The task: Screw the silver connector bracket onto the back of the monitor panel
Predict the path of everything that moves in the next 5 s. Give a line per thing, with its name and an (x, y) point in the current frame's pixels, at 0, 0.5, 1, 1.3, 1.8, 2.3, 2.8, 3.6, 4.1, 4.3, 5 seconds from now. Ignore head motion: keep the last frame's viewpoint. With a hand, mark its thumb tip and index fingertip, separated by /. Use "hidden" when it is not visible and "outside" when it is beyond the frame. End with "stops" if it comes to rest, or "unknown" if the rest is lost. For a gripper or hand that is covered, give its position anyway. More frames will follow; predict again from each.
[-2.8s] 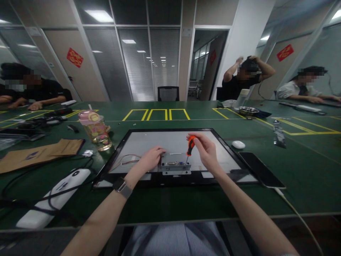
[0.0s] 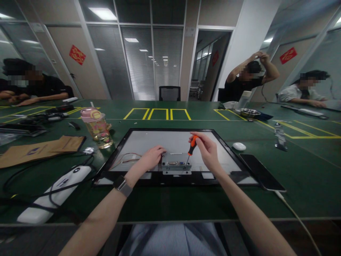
right hand: (195, 139)/(190, 134) (198, 137)/(192, 136) (192, 140)/(192, 141) (194, 140)/(189, 137) (196, 138)/(190, 136) stops

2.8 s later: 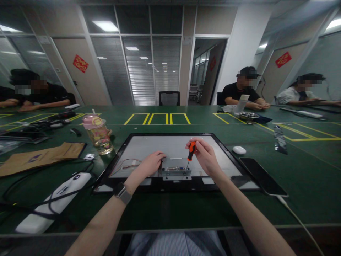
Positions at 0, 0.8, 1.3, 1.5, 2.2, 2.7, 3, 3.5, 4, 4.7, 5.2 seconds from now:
right hand: (196, 142)/(190, 142) (195, 143)/(191, 140) (197, 142)/(190, 141) (198, 143)/(192, 141) (196, 143)/(191, 142) (196, 142)/(191, 141) (194, 144)/(190, 142) (191, 146)/(189, 143) (196, 143)/(190, 142) (191, 148)/(190, 147) (190, 145)/(184, 148)

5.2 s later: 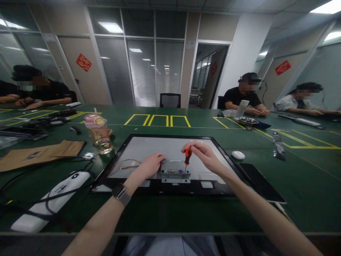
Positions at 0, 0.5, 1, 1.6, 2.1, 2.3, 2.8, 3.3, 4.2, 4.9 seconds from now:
orange and black screwdriver: (187, 159) (184, 163) (185, 163) (184, 160) (190, 159) (194, 159) stops
right hand: (190, 148)/(184, 150) (183, 157)/(175, 160) (182, 161)/(178, 159) (183, 153)/(176, 152) (195, 148)/(189, 147) (200, 149)/(197, 148) (199, 150)/(195, 148) (201, 149)/(196, 147) (196, 151)/(194, 146) (201, 148)/(196, 146)

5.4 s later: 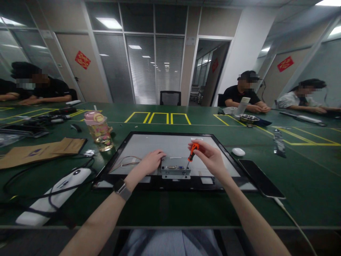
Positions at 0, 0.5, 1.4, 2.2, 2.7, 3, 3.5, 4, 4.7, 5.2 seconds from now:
right hand: (194, 151)/(191, 142) (187, 147)/(180, 142) (190, 147)/(186, 142) (194, 146)/(188, 138) (193, 147)/(187, 138) (193, 146)/(185, 141) (192, 145)/(187, 142) stops

